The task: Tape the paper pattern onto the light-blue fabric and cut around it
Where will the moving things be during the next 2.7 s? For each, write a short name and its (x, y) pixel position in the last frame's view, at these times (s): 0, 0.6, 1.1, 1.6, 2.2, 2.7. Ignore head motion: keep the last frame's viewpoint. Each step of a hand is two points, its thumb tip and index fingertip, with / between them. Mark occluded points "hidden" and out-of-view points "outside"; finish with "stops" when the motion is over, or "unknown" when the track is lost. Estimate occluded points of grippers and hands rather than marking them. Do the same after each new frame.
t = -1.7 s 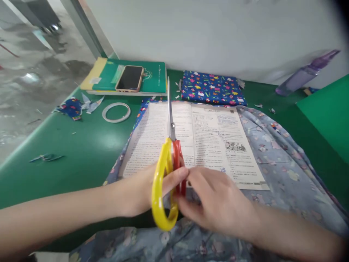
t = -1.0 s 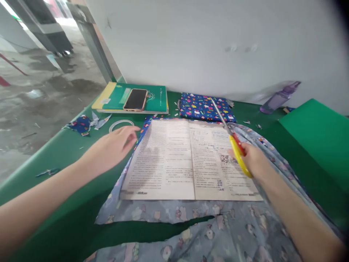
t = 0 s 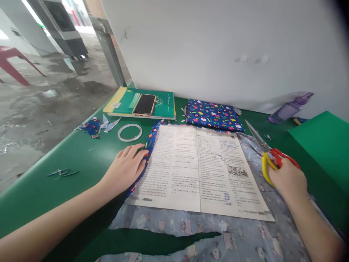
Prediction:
scissors with yellow and red handles: (267, 151) (260, 152) (261, 151) (253, 155) (228, 146) (223, 148)
open printed booklet (paper pattern): (198, 166) (198, 166) (198, 167) (192, 170) (177, 163) (174, 161)
light-blue patterned fabric: (240, 229) (240, 229) (243, 229) (239, 233) (234, 219) (232, 222)
left hand: (147, 161)/(149, 153) (144, 153)/(147, 150) (153, 153)/(144, 157) (142, 158)/(128, 161) (128, 157)/(115, 164) (125, 156)/(116, 160)
right hand: (267, 160)/(275, 167) (261, 163)/(267, 165) (261, 161)/(267, 162) (256, 158)/(262, 160) (235, 147)/(237, 147) (231, 148)/(237, 150)

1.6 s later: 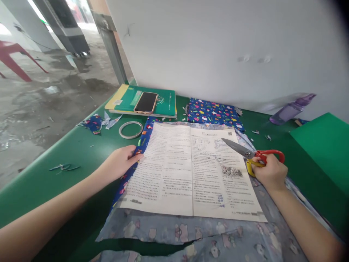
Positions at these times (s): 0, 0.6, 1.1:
scissors with yellow and red handles: (253, 155) (228, 145) (223, 147)
open printed booklet (paper pattern): (191, 168) (177, 161) (174, 159)
light-blue patterned fabric: (237, 231) (232, 218) (230, 220)
left hand: (142, 155)/(129, 158) (128, 154)/(115, 160) (126, 153)/(116, 156)
right hand: (255, 158)/(262, 160) (235, 146)/(238, 147) (231, 147)/(237, 150)

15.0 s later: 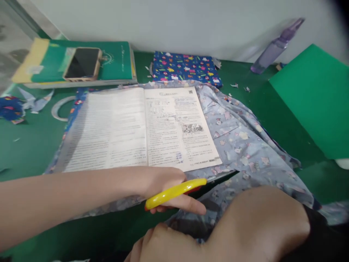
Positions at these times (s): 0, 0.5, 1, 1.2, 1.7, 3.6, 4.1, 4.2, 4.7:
scissors with yellow and red handles: (199, 185) (192, 188) (119, 149) (96, 116) (81, 120) hidden (244, 102) (253, 98) (252, 108)
left hand: (210, 213)/(172, 209) (196, 225)/(159, 212) unknown

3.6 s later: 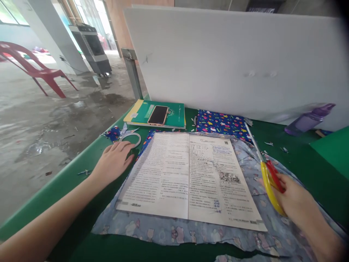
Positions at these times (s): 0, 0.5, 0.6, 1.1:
scissors with yellow and red handles: hidden (285, 165) (295, 165) (295, 171)
left hand: (133, 154)/(135, 144) (142, 163)/(140, 147) (140, 157)/(140, 147) (143, 154)/(141, 151)

